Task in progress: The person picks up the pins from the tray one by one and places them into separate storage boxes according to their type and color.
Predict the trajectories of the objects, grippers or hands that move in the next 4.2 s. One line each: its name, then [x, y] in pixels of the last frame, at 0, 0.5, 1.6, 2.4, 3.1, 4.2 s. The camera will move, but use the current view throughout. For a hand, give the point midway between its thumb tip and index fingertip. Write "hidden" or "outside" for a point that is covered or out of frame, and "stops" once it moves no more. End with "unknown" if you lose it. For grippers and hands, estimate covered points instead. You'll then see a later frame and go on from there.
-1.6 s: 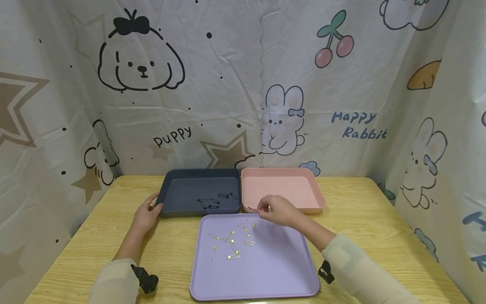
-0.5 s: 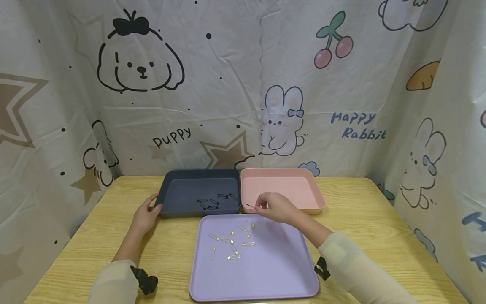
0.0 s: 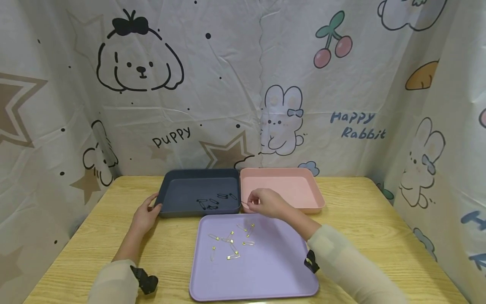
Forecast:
black safety pin: [245, 203] [235, 199] [230, 197] [232, 202] stops
right hand: [249, 204] [240, 201] [233, 198] [248, 191] [290, 185] [315, 191]

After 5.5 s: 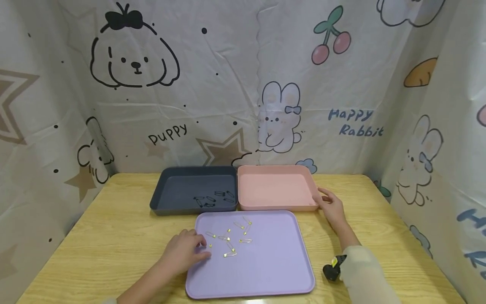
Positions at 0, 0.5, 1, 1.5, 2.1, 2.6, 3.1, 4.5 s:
gold safety pin: [210, 249] [211, 247] [212, 250] [213, 249] [218, 220] [229, 199] [239, 189] [256, 185]
left hand: [209, 250] [206, 249] [205, 249] [206, 248] [211, 221] [222, 202] [232, 191] [249, 188]

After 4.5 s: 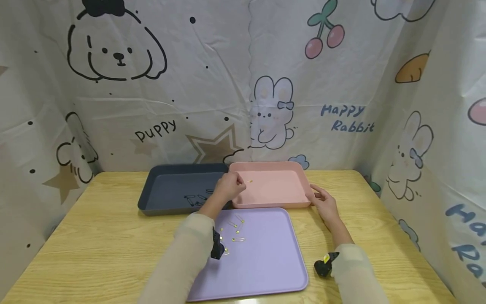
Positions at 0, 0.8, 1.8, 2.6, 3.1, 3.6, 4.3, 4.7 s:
gold safety pin: [248, 182] [244, 192] stops
left hand: [242, 185] [241, 184] [232, 192] [214, 202] [205, 220] [197, 231] stops

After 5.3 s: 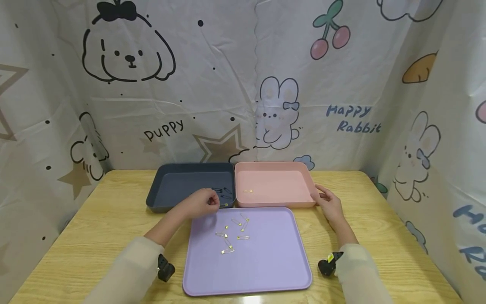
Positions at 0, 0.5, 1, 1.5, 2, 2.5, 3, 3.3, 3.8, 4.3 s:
gold safety pin: [223, 204] [239, 193] [248, 187] [258, 185] [261, 190] [256, 196] stops
left hand: [217, 205] [233, 194] [241, 189] [251, 188] [255, 192] [255, 186] [249, 183] [247, 186] [240, 193] [229, 206]

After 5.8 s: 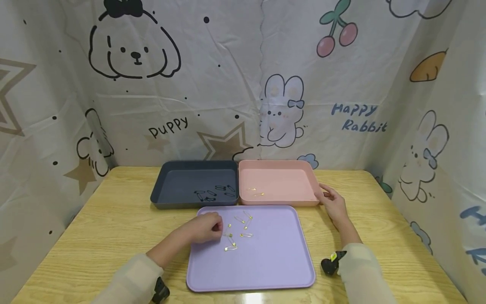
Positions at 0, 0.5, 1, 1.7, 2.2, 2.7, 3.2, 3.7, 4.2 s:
gold safety pin: [226, 235] [227, 220] [231, 202] [242, 187] [248, 176] [252, 170] [252, 170] [252, 175] [249, 187]
left hand: [220, 230] [220, 219] [224, 204] [235, 189] [241, 179] [245, 175] stops

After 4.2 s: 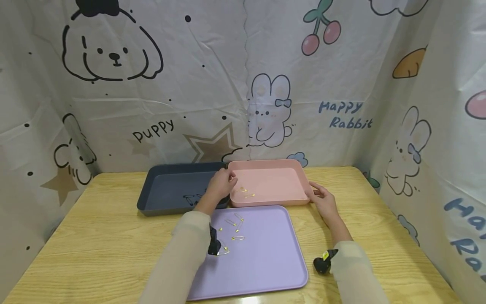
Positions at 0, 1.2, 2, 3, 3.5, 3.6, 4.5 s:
gold safety pin: [223, 253] [223, 253] [223, 253] [223, 253] [224, 254] [225, 255] [252, 197]
left hand: [236, 178] [230, 192] [220, 214] [217, 251] [216, 253] [216, 253] [244, 198]

